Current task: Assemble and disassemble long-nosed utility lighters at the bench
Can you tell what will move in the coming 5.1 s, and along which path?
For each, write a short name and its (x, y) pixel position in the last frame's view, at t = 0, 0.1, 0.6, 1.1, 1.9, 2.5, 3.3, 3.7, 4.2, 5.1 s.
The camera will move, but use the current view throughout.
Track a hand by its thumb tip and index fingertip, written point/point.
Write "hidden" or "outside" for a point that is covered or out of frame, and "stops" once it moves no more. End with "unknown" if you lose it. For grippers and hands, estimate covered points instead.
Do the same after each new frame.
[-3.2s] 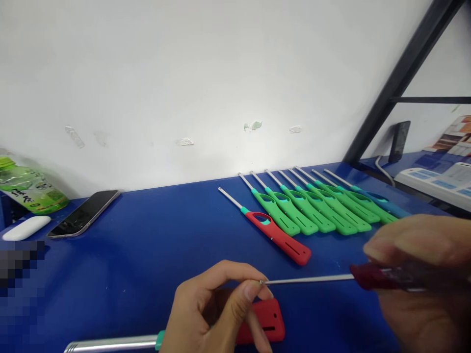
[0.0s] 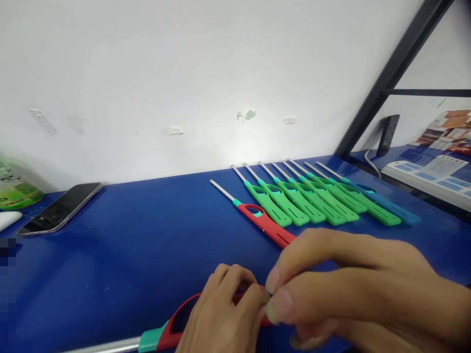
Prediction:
red long-nosed utility lighter: hidden hidden (180, 325) (179, 319) (181, 319) (182, 312) stops
screwdriver with red and clear handle: hidden hidden hidden hidden hidden (260, 281) (265, 260) (262, 271) (262, 267) (263, 273)

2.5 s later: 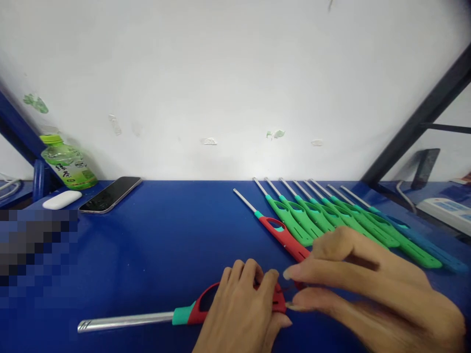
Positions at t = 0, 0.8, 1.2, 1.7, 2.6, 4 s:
red long-nosed utility lighter: (202, 308) (201, 308) (200, 308) (200, 308) (202, 310) (254, 249)
screwdriver with red and clear handle: (300, 283) (303, 266) (302, 276) (300, 273) (300, 278) (298, 279)
left hand: (286, 325)/(276, 290) (268, 313)/(272, 290) (268, 311)/(272, 290) (272, 314)/(272, 292) (274, 314)/(273, 292) (257, 281)/(274, 253)
right hand: (306, 287)/(294, 275) (301, 260)/(287, 245) (301, 272)/(284, 256) (308, 268)/(280, 247) (306, 285)/(288, 263) (320, 274)/(317, 283)

